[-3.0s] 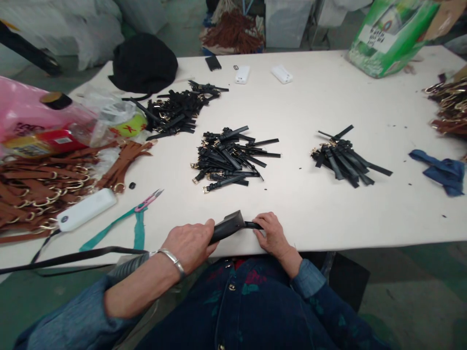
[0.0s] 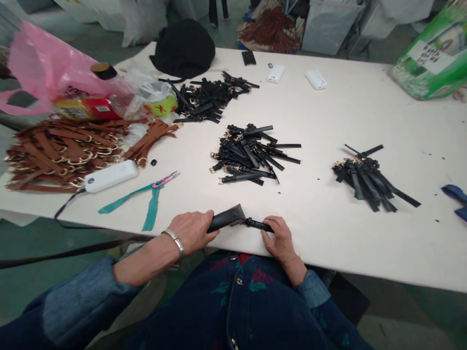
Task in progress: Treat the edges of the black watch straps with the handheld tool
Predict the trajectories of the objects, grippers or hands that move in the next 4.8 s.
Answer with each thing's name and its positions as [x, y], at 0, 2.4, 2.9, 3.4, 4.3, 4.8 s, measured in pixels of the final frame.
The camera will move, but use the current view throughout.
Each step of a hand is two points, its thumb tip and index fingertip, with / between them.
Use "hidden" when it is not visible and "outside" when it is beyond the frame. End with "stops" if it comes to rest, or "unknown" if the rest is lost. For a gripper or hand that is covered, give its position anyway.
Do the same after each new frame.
black handheld electric trimmer: [225, 219] hidden hidden hidden hidden [207, 219]
black strap with gold buckle: [260, 226] hidden hidden [288, 196] [377, 162] [377, 162]
black strap with gold buckle: [282, 146] [282, 146] [282, 146] [282, 146] [273, 147] [252, 204]

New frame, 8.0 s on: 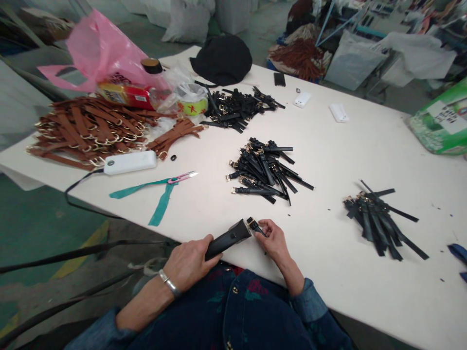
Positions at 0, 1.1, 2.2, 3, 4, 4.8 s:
black handheld electric trimmer: [228, 238] [221, 243] [220, 244] [213, 240] [222, 235] [227, 237]
black strap with gold buckle: [260, 230] [263, 229] [258, 237] stops
left hand: [219, 254]/[211, 249] [213, 258]/[205, 253] [211, 258]/[205, 253] [205, 253]/[198, 249] [214, 247]/[206, 242] [220, 254]/[222, 236]
right hand: [258, 234]/[258, 227] [252, 227]/[261, 228] [251, 240]/[250, 237] [250, 235]/[239, 228] [257, 242]/[256, 233] [255, 241]/[253, 234]

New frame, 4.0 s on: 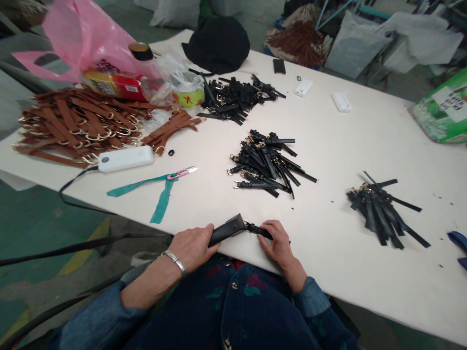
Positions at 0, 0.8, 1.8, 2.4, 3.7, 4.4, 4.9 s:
black handheld electric trimmer: [227, 229] [232, 232] [236, 229] [233, 233] [238, 226] [243, 236] [243, 237]
left hand: [220, 243]/[211, 237] [226, 249]/[226, 231] [233, 243]/[227, 235] [228, 250]/[223, 239] [234, 241]/[229, 231] [240, 251]/[238, 236] [237, 255]/[236, 236]

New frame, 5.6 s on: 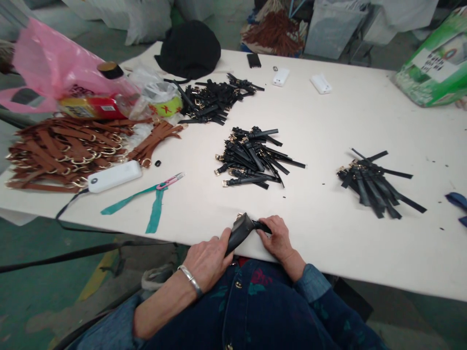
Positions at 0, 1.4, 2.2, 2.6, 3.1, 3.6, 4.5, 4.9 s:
black handheld electric trimmer: [238, 233] [241, 222] [240, 226] [223, 230] [238, 237] [241, 233] [228, 234] [239, 230]
left hand: [234, 251]/[232, 233] [239, 238]/[231, 229] [237, 243]/[231, 233] [219, 249]/[214, 239] [233, 252]/[228, 243] [235, 249]/[229, 239] [224, 251]/[219, 243] [236, 247]/[229, 239]
right hand: [260, 231]/[260, 222] [261, 230]/[263, 224] [259, 229]/[260, 222] [261, 229]/[260, 227] stops

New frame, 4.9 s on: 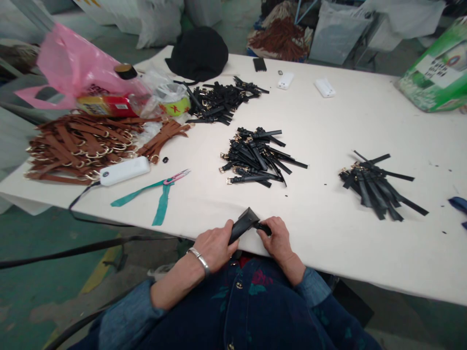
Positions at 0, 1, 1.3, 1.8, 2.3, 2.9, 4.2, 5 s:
black handheld electric trimmer: [242, 225] [241, 218] [229, 222] [238, 216] [227, 222] stops
left hand: [238, 240]/[232, 232] [237, 231]/[230, 224] [224, 235]/[219, 229] [232, 230]/[227, 223] [224, 236]/[219, 231] stops
right hand: [260, 231]/[261, 226] [260, 232]/[259, 226] [260, 232]/[259, 226] [260, 231]/[259, 225] [251, 223]/[250, 221] [255, 222]/[254, 224] [253, 222]/[252, 226] [250, 222]/[250, 224]

